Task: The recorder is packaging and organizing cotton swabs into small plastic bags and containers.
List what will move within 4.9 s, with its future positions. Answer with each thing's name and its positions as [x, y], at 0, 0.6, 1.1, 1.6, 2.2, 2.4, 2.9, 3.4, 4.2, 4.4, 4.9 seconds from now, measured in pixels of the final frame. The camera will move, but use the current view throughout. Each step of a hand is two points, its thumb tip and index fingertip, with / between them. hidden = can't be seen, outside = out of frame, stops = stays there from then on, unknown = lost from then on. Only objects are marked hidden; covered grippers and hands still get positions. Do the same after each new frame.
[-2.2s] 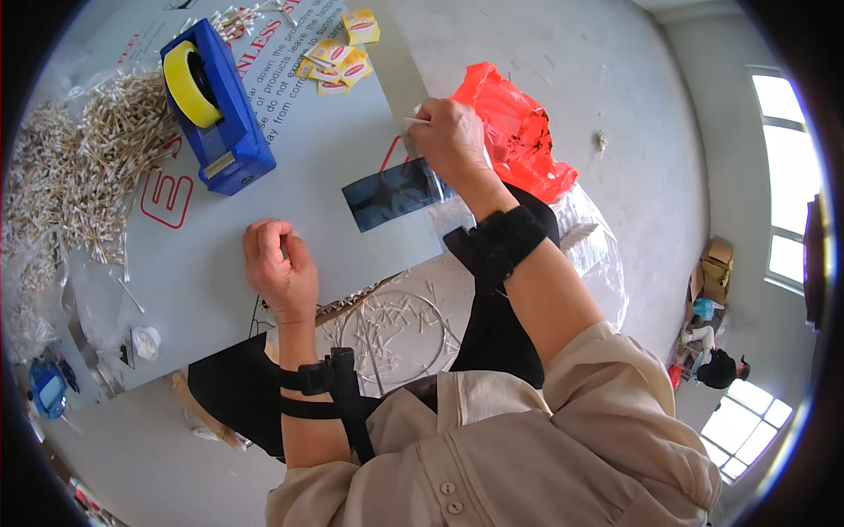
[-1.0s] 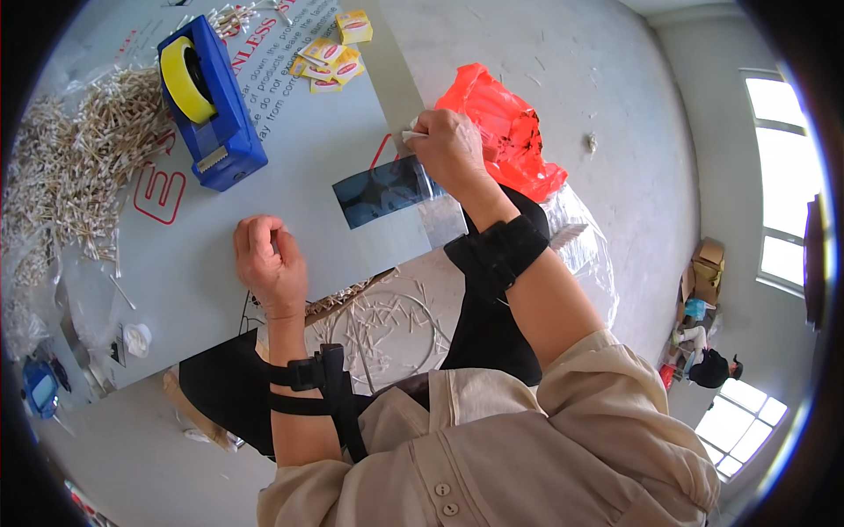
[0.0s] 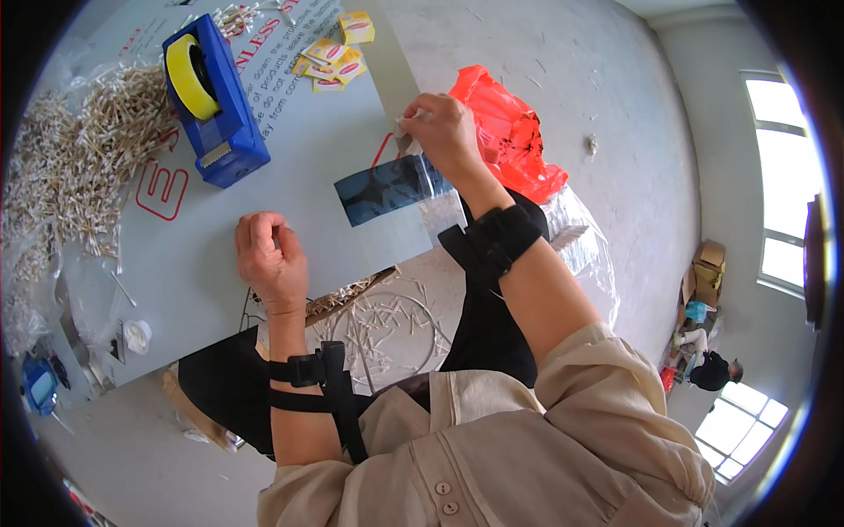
crumpled white tissue: [402, 134] [403, 140] [404, 138] [405, 118] [400, 146] [399, 124] [399, 139] [402, 123] [400, 137] [398, 134] [404, 95]
right hand: [406, 127]/[410, 119] [410, 128]/[411, 125] [409, 126]/[412, 126] [405, 93]/[411, 93] [406, 146]/[414, 138] [403, 127]/[414, 127] [403, 137]/[415, 133] [401, 121]/[412, 119] [403, 134]/[415, 135] [403, 128]/[416, 129] [408, 85]/[416, 90]

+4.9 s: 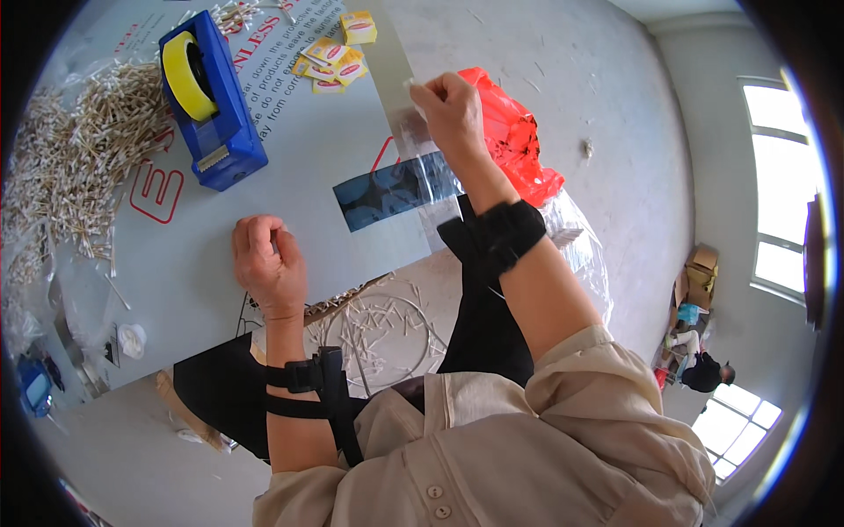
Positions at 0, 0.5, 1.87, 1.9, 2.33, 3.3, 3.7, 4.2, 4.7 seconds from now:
crumpled white tissue: [409, 97] [396, 121] [403, 146] [403, 146] [423, 123] [372, 100] [376, 123] [391, 128] [384, 124]
left hand: [278, 231]/[277, 225] [279, 226]/[279, 221] [279, 232]/[278, 226] [278, 231]/[278, 225] [279, 229]/[276, 221] [378, 125]/[382, 97] [371, 133]/[378, 122] [386, 125]/[388, 123] [381, 122]/[382, 123]
right hand: [414, 88]/[422, 93] [405, 121]/[406, 114] [413, 142]/[417, 139] [412, 141]/[416, 137] [426, 116]/[426, 124] [451, 217]/[442, 217] [445, 209]/[436, 209] [431, 212]/[430, 206] [429, 211]/[429, 203]

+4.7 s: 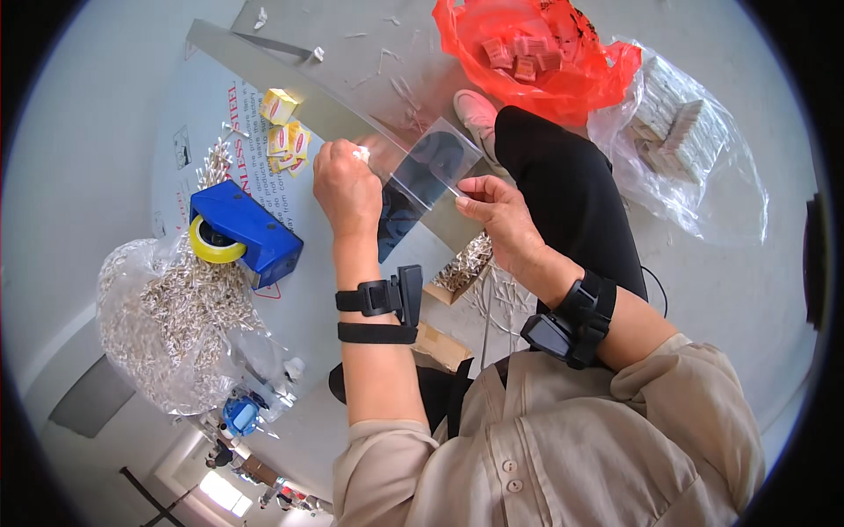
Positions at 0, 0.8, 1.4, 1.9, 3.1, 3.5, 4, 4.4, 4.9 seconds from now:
crumpled white tissue: [361, 154] [345, 152] [356, 150] [361, 154] [349, 161] [341, 149] [356, 159] [363, 155] [364, 151]
left hand: [358, 155]/[360, 155] [349, 154]/[348, 151] [355, 153]/[352, 150] [364, 159]/[362, 154] [358, 161]/[354, 156] [347, 152]/[341, 147] [358, 161]/[352, 155] [363, 155]/[360, 154] [366, 152]/[361, 151]

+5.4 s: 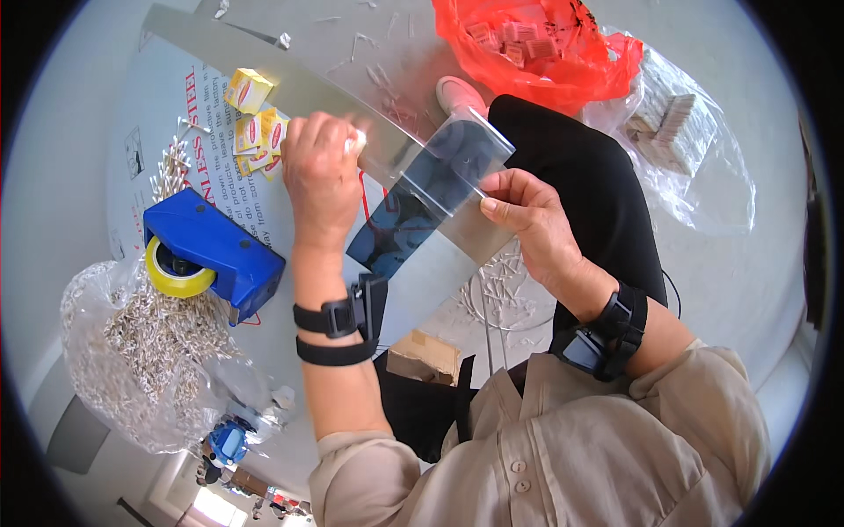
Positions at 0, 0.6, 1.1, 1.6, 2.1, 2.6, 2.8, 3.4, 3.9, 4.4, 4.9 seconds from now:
crumpled white tissue: [355, 141] [341, 131] [375, 147] [311, 147] [332, 253] [337, 256] [337, 252] [392, 161] [368, 143] [362, 161] [372, 147]
left hand: [360, 143]/[356, 143] [347, 132]/[345, 133] [363, 149]/[360, 143] [314, 133]/[308, 133] [331, 243]/[330, 243] [339, 247]/[339, 250] [338, 247]/[337, 249] [389, 159]/[382, 154] [374, 138]/[364, 137] [363, 158]/[362, 156] [364, 147]/[367, 147]
right hand: [483, 201]/[484, 189] [479, 200]/[479, 190] [480, 200]/[480, 190] [481, 199]/[481, 188] [442, 109]/[484, 54] [398, 112]/[419, 80] [396, 77]/[414, 73] [467, 232]/[479, 243] [461, 227]/[469, 240] [458, 234]/[477, 245] [461, 235]/[476, 246]

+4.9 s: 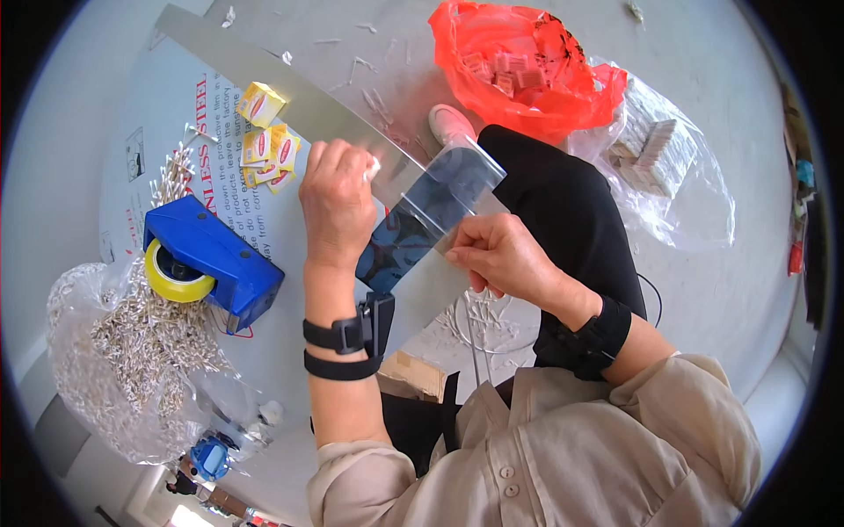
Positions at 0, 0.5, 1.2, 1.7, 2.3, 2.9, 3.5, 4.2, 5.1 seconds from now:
crumpled white tissue: [372, 169] [363, 168] [355, 144] [315, 178] [331, 290] [333, 281] [357, 344] [378, 351] [369, 360]
left hand: [365, 169]/[368, 169] [357, 167]/[361, 165] [358, 152]/[356, 145] [319, 169]/[310, 171] [328, 278]/[325, 284] [321, 272]/[322, 279] [334, 331]/[341, 335] [360, 341]/[365, 344] [351, 349]/[358, 355]
right hand: [453, 254]/[467, 265] [454, 256]/[470, 267] [452, 253]/[466, 266] [419, 229]/[442, 204] [372, 163]/[403, 140] [376, 133]/[398, 111] [464, 261]/[454, 199] [430, 306]/[399, 242] [452, 300]/[431, 258]

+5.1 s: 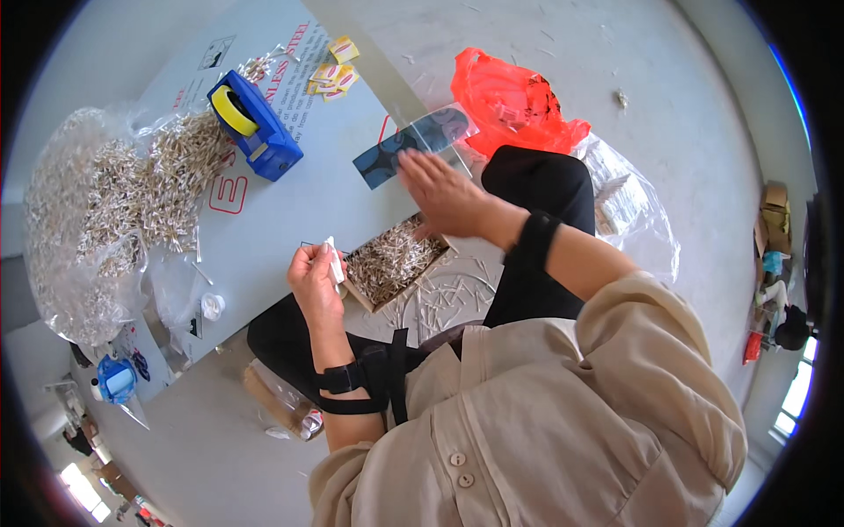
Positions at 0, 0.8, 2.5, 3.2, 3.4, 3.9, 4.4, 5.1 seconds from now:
crumpled white tissue: [334, 261] [330, 259] [344, 257] [347, 255] [333, 249] [351, 309] [316, 383] [297, 389]
left hand: [323, 243]/[325, 254] [319, 244]/[320, 253] [336, 239]/[337, 249] [337, 236]/[338, 246] [325, 235]/[329, 243] [337, 318]/[351, 306] [319, 381]/[317, 382] [293, 398]/[291, 395]
right hand: [419, 228]/[413, 182] [402, 282]/[375, 244] [460, 121]/[468, 128] [431, 142]/[447, 138] [471, 135]/[477, 134] [363, 319]/[339, 305] [323, 373]/[328, 376] [325, 275]/[328, 282]

